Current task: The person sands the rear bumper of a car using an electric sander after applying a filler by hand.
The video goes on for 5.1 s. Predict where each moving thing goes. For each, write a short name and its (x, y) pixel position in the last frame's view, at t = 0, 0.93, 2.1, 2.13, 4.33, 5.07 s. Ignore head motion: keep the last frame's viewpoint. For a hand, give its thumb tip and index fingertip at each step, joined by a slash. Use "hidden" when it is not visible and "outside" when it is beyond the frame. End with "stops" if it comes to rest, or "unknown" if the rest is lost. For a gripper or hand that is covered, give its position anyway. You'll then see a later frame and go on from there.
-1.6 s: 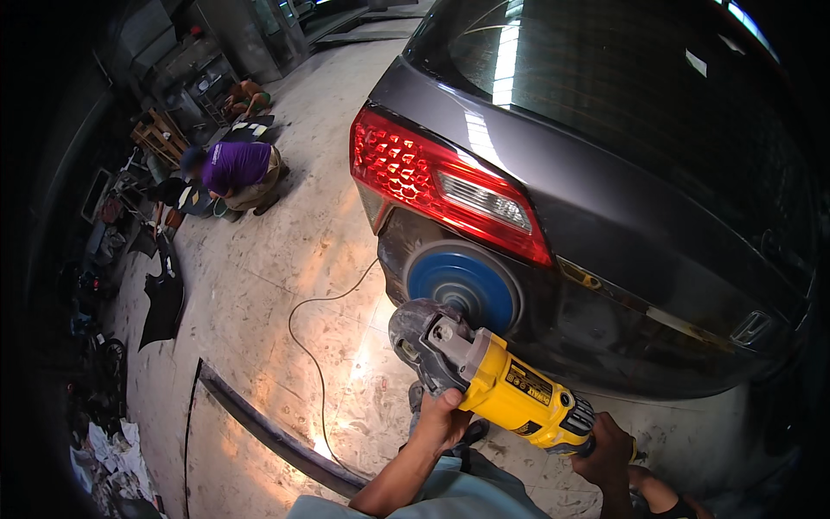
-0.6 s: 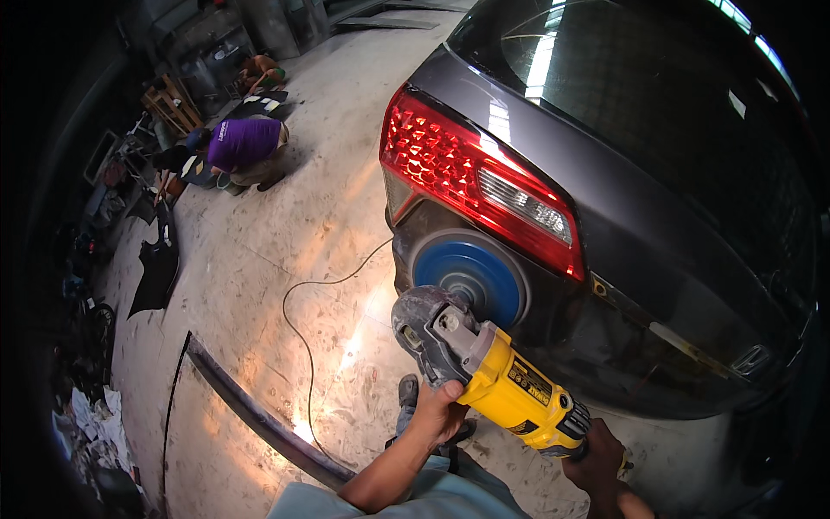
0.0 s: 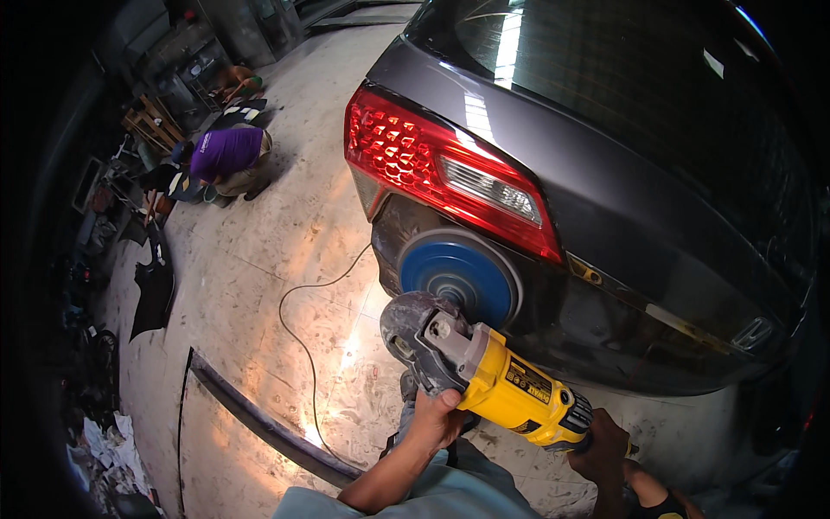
yellow electric sander with blue disc: (482, 359) (483, 376) (494, 380) (497, 380) (463, 341) (400, 315)
left hand: (449, 396)/(460, 349) (465, 404)/(468, 366) (512, 416)/(482, 379) (518, 417)/(486, 381) (438, 385)/(438, 335) (359, 327)/(414, 312)
right hand: (572, 442)/(582, 423) (559, 424)/(565, 402) (567, 404)/(568, 380) (567, 405)/(568, 380) (562, 430)/(573, 403) (502, 462)/(514, 405)

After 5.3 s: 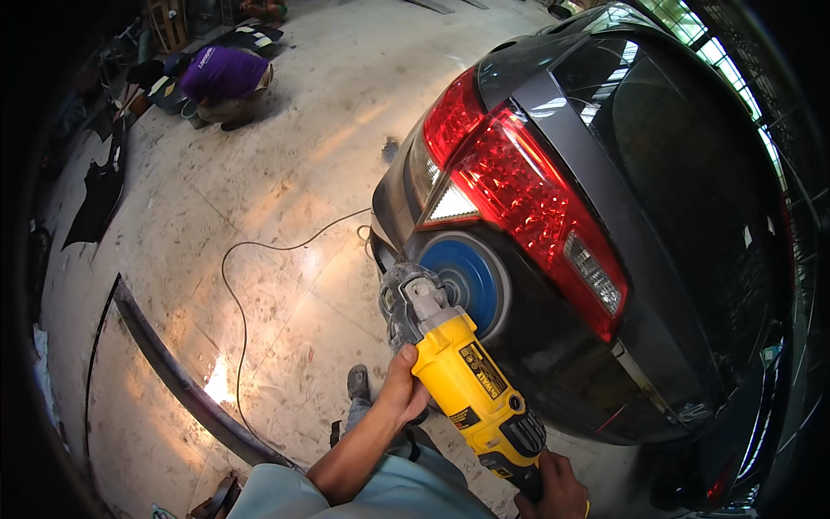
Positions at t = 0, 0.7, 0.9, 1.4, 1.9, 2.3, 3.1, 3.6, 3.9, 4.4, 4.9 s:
yellow electric sander with blue disc: (446, 339) (459, 337) (453, 333) (442, 333) (456, 341) (507, 396) (445, 351) (441, 325) (433, 316) (437, 335) (419, 353)
right hand: (522, 496)/(542, 449) (525, 497)/(548, 456) (524, 492)/(545, 450) (516, 483)/(534, 438) (515, 480)/(536, 449) (509, 466)/(529, 445) (505, 453)/(516, 429) (556, 481)/(575, 429) (567, 484)/(574, 419) (518, 464)/(532, 429) (468, 459)/(483, 438)

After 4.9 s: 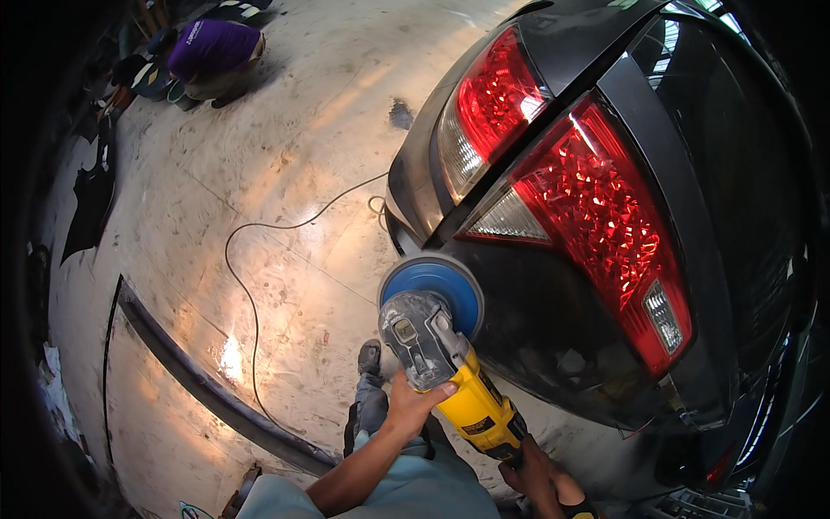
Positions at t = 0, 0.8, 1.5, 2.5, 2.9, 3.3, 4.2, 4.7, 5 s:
yellow electric sander with blue disc: (454, 365) (450, 354) (452, 352) (464, 360) (445, 363) (429, 352) (431, 341) stops
left hand: (454, 386)/(437, 354) (446, 376)/(432, 341) (446, 374)/(437, 341) (451, 381)/(445, 350) (444, 387)/(424, 353) (429, 374)/(413, 338) (428, 365)/(415, 331) stops
right hand: (501, 464)/(516, 444) (497, 458)/(510, 440) (499, 465)/(516, 446) (520, 472)/(532, 454) (484, 451)/(497, 432) (473, 440)/(490, 426) stops

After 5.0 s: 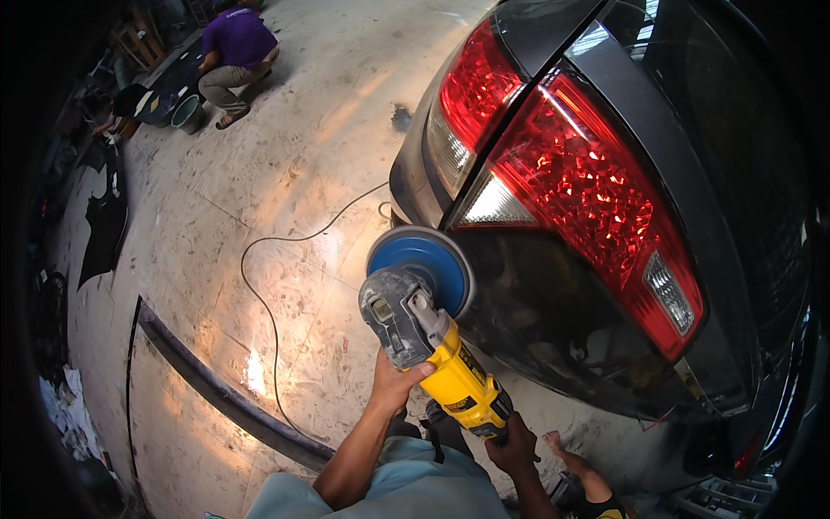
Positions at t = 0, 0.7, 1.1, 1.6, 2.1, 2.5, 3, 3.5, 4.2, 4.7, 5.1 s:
yellow electric sander with blue disc: (437, 340) (439, 363) (432, 354) (483, 397) (423, 326) (428, 329) (470, 386) (515, 412) (527, 415) (465, 368) (430, 321)
left hand: (432, 365)/(416, 328) (441, 397)/(425, 354) (445, 392)/(427, 353) (489, 436)/(475, 398) (438, 368)/(414, 320) (437, 372)/(410, 326) (485, 424)/(468, 395) (528, 445)/(517, 427) (542, 450)/(529, 427) (482, 412)/(462, 382) (442, 366)/(415, 318)
right hand: (488, 437)/(502, 421) (460, 425)/(475, 408) (456, 418)/(470, 406) (480, 443)/(494, 428) (452, 398)/(464, 383) (458, 404)/(469, 386) (493, 430)/(503, 416) (521, 445)/(533, 434) (527, 449)/(541, 437) (482, 416)/(494, 408) (465, 384)/(475, 372)

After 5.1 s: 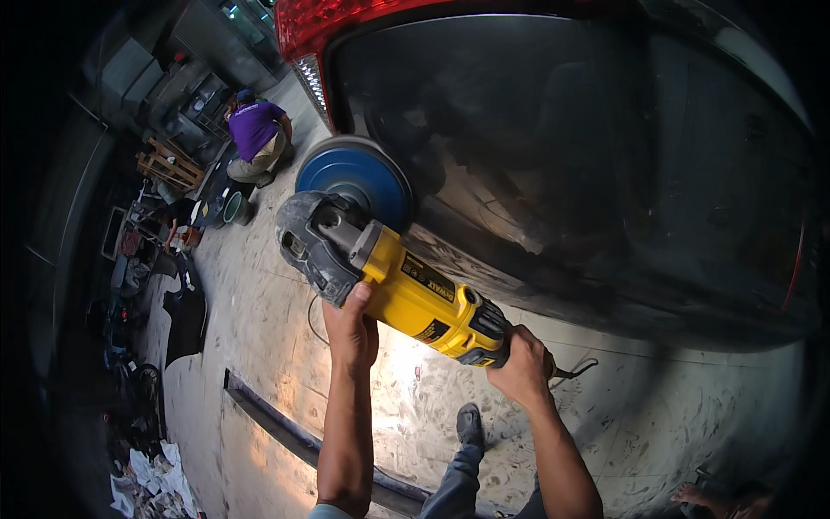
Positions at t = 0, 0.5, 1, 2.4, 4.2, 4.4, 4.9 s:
yellow electric sander with blue disc: (381, 258) (463, 321) (564, 365) (511, 350) (453, 301) (402, 266) (366, 237)
left hand: (365, 289)/(354, 254) (476, 375)/(438, 320) (585, 414)/(554, 378) (526, 401)/(491, 349) (456, 367)/(427, 294) (382, 308)/(378, 261) (327, 272)/(356, 230)
right hand: (492, 356)/(502, 337) (553, 379)/(559, 361) (616, 394)/(624, 377) (590, 383)/(598, 357) (552, 366)/(560, 348) (528, 352)/(535, 319) (525, 348)/(530, 304)

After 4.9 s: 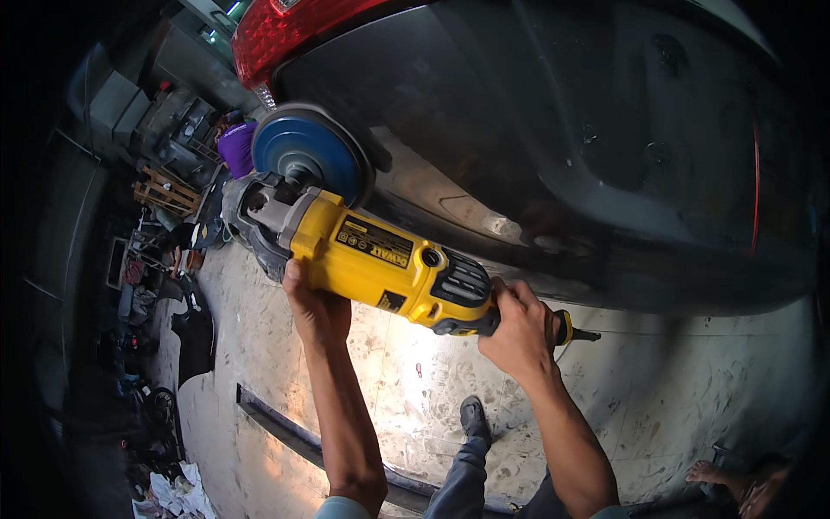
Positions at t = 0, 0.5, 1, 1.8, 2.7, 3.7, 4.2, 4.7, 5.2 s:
yellow electric sander with blue disc: (327, 234) (507, 320) (381, 265) (393, 271) (366, 244) (327, 223) (412, 288) (526, 366) (366, 274)
left hand: (291, 264)/(320, 229) (514, 384)/(463, 322) (375, 315)/(357, 267) (371, 319)/(359, 270) (305, 301)/(327, 246) (268, 276)/(305, 219) (400, 340)/(379, 289) (534, 402)/(504, 371) (346, 291)/(344, 268)
right hand: (494, 327)/(494, 283) (568, 388)/(582, 364) (526, 347)/(534, 318) (510, 357)/(516, 328) (512, 371)/(522, 342) (488, 340)/(497, 307) (538, 368)/(544, 337) (575, 421)/(587, 400) (480, 371)/(485, 346)

